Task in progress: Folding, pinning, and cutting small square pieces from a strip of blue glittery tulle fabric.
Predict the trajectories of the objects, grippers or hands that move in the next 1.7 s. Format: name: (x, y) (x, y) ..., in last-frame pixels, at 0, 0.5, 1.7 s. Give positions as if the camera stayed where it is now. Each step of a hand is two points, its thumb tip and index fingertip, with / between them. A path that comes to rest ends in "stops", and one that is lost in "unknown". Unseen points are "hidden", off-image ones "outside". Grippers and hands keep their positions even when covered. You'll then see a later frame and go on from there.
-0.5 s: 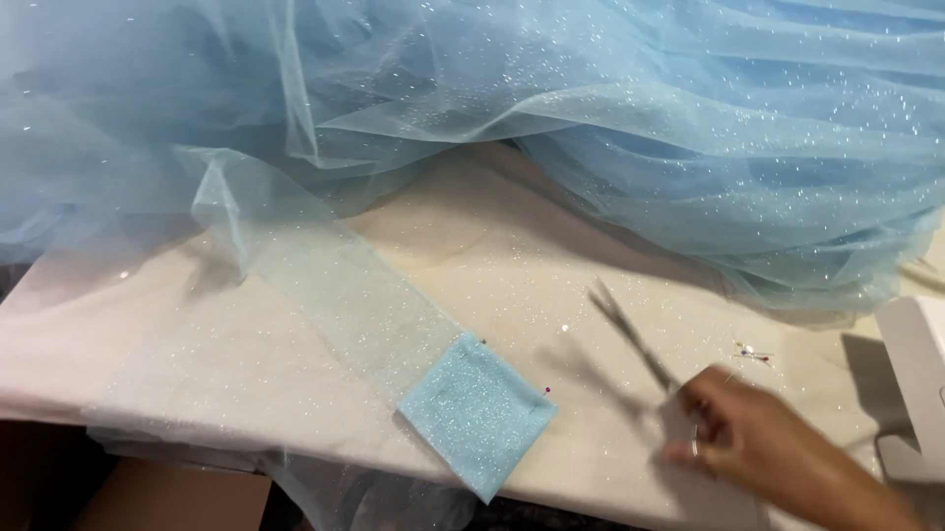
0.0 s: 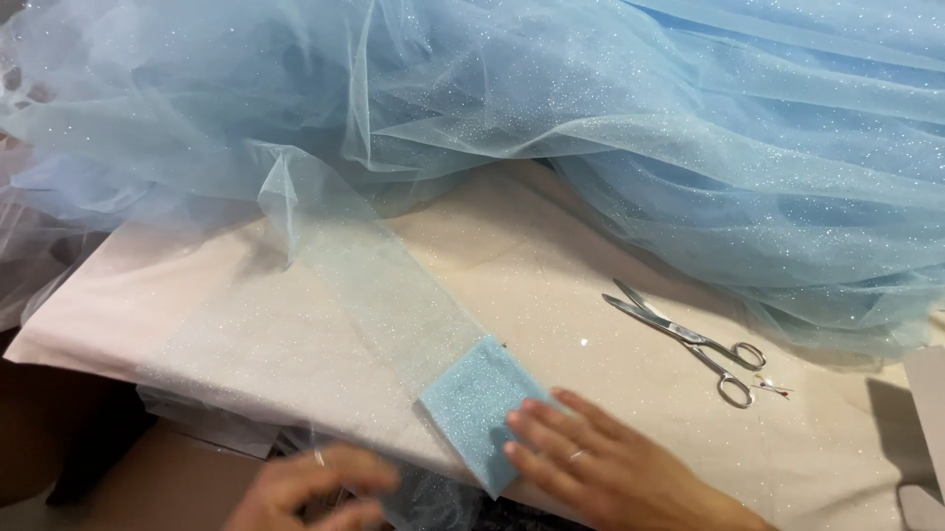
partly folded blue glitter tulle strip: (486, 410) (547, 449) (622, 475)
left hand: (380, 509)/(392, 479) (470, 423)/(471, 357) (334, 277)/(323, 236)
right hand: (551, 488)/(504, 449) (591, 519)/(560, 485) outside/(639, 503)

